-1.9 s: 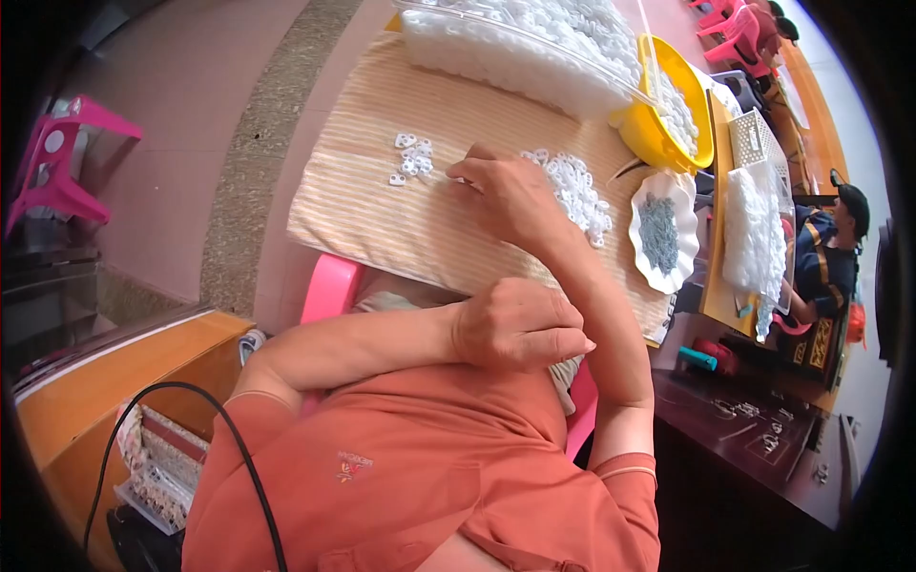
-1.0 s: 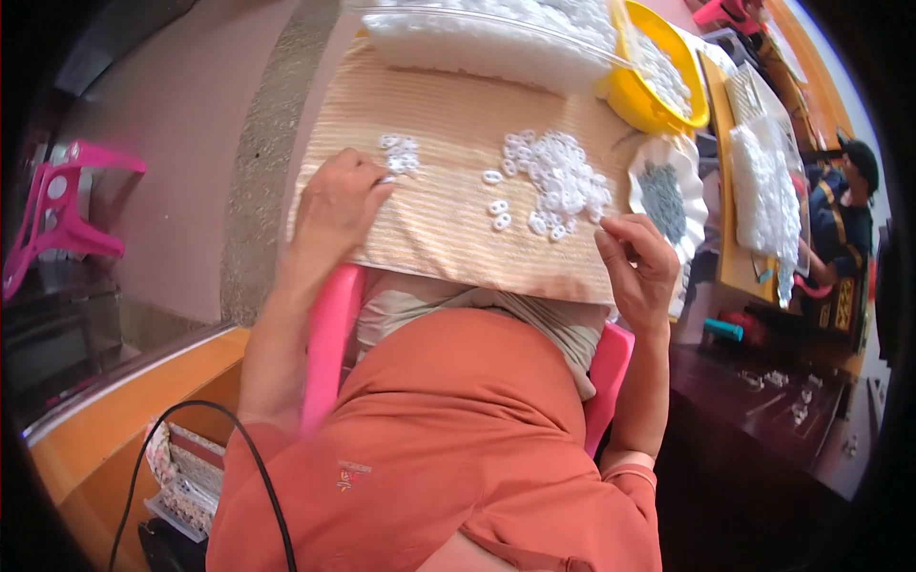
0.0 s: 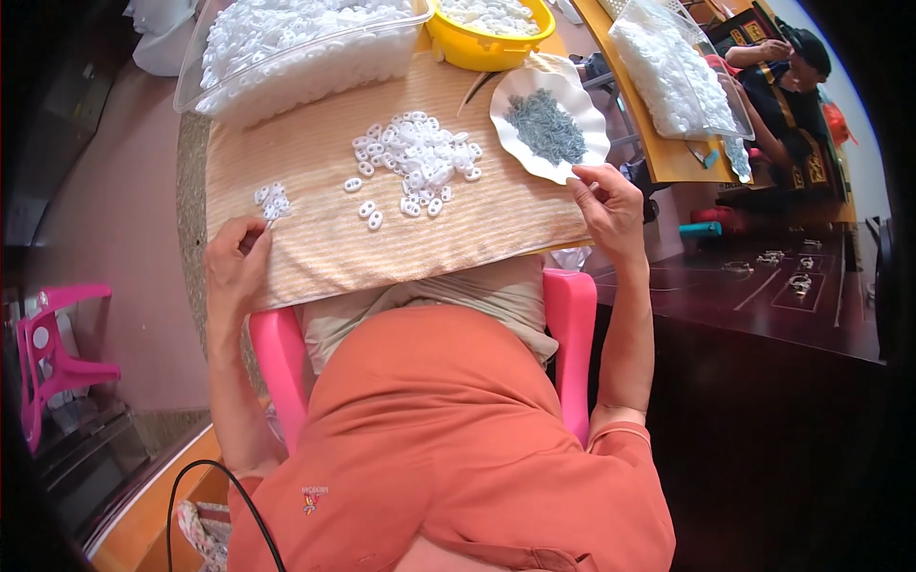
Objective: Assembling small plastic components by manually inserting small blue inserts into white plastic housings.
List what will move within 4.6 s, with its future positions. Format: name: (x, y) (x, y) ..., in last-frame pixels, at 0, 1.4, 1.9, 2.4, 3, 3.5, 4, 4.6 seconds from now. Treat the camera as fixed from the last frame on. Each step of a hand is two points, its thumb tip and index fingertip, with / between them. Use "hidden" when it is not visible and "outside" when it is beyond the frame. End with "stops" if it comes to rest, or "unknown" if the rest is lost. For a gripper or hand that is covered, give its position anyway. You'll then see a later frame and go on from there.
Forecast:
small white plastic insert: (269, 225) hidden hidden hidden hidden (432, 241) (429, 233) (418, 228)
left hand: (263, 236)/(260, 226) (337, 234)/(341, 217) (382, 227)/(393, 218) (416, 231)/(427, 226) (419, 235)/(431, 232) (418, 233)/(427, 229) (417, 231)/(423, 225) (411, 234)/(419, 220)
right hand: (573, 184)/(576, 171) (554, 181)/(559, 168) (560, 186)/(563, 171) (559, 185)/(563, 178) (562, 180)/(566, 176) (568, 175)/(571, 172) (557, 181)/(554, 176) (494, 215)/(493, 210)

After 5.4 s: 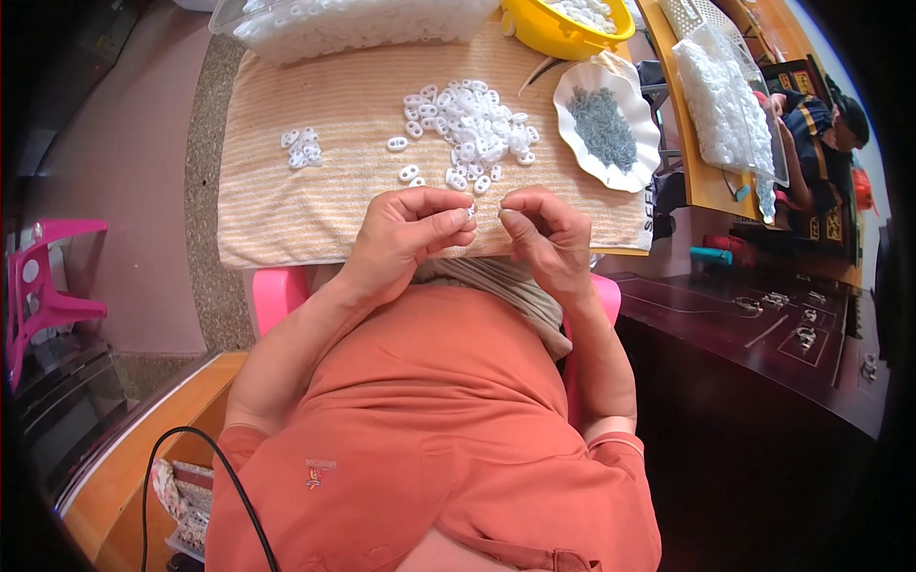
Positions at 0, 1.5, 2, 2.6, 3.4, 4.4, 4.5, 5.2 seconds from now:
tiny blue-gray spring: (499, 210) (483, 220) (482, 222) (484, 220) hidden hidden hidden hidden
white oval plastic housing: (482, 184) (482, 184) (482, 184) (482, 184) (482, 184) (480, 185) (480, 185) (476, 202)
right hand: (506, 215)/(504, 211) (489, 224)/(486, 217) (488, 226)/(485, 221) (490, 225)/(486, 221) (489, 225)/(487, 221) (484, 195)/(487, 182) (482, 197)/(482, 185) (482, 214)/(475, 192)

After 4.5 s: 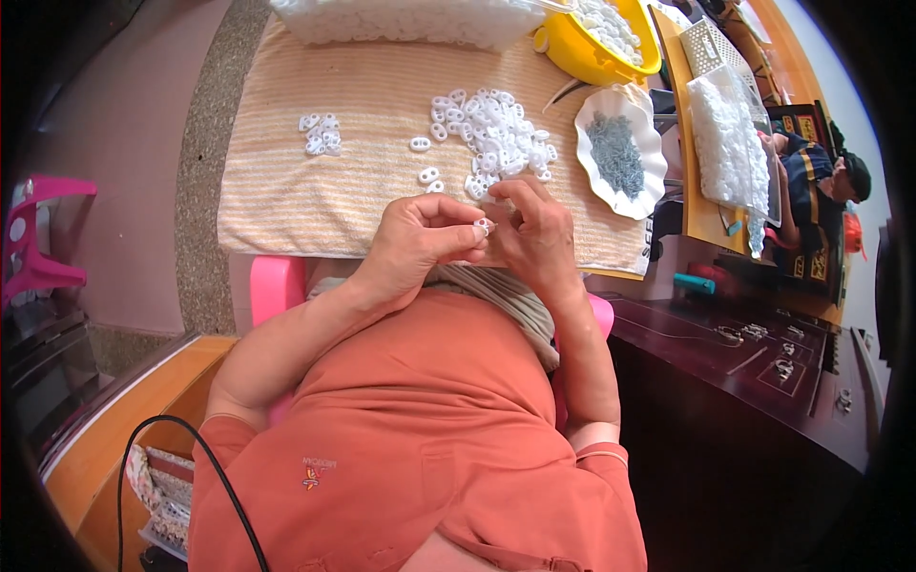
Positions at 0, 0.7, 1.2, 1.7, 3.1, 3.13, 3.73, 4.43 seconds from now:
white oval plastic housing: (497, 196) (493, 212) (498, 215) stops
right hand: (496, 208)/(498, 196) (496, 225)/(490, 202) (501, 228)/(495, 201) (506, 227)/(499, 199) stops

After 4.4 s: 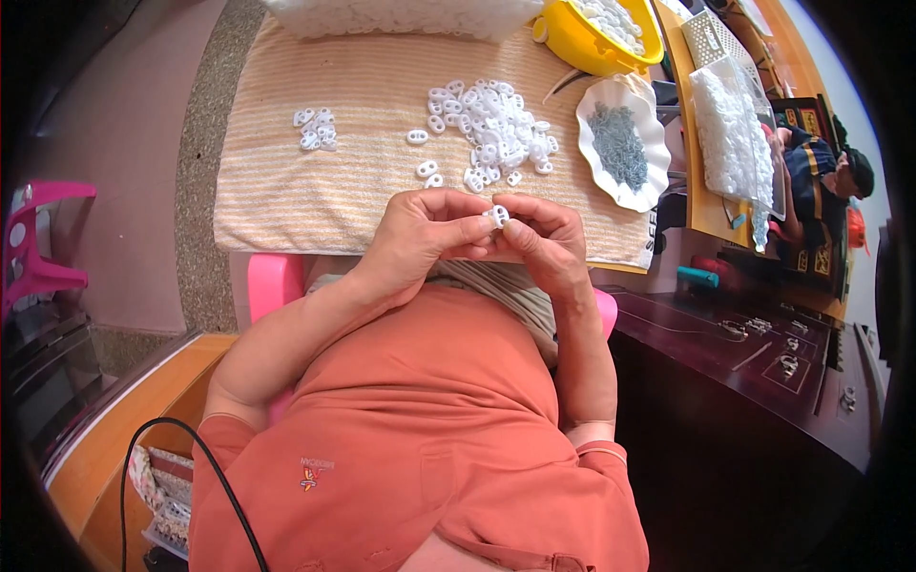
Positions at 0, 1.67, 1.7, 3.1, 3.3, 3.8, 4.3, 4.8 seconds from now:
white oval plastic housing: (499, 216) (501, 231) (501, 230) (548, 184) (548, 182) (533, 196) (526, 201) hidden
left hand: (483, 221)/(489, 211) (494, 233)/(491, 233) stops
right hand: (511, 223)/(496, 199) (507, 247)/(495, 222) (506, 247)/(494, 223) (543, 189)/(546, 169) (544, 190)/(546, 170) (528, 206)/(531, 181) (523, 213)/(527, 184) (609, 100)/(602, 91)

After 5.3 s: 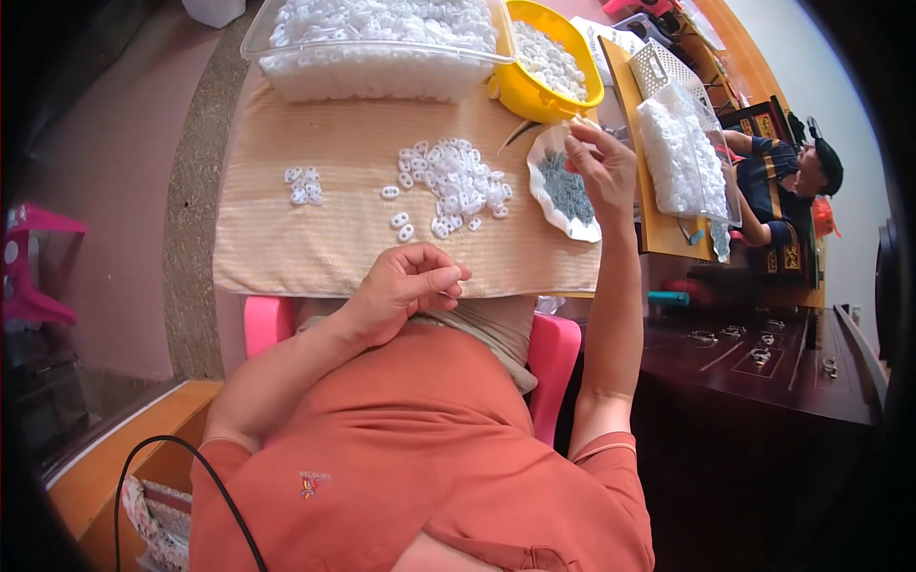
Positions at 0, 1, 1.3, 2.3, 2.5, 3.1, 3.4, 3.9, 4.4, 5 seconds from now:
small white plastic insert: (461, 285) hidden hidden (450, 267) (451, 275) (451, 270) (451, 268) stops
tiny blue-gray spring: hidden hidden hidden hidden hidden hidden hidden (487, 257) (467, 267) (464, 267)
right hand: (568, 139)/(568, 129) (477, 231)/(485, 221) (476, 237)/(484, 228) (514, 266)/(523, 246) (565, 250)/(575, 233) (574, 242)/(575, 234) (570, 242)/(573, 235) (500, 259)/(499, 251) (478, 267)/(474, 257) (474, 268)/(470, 261)

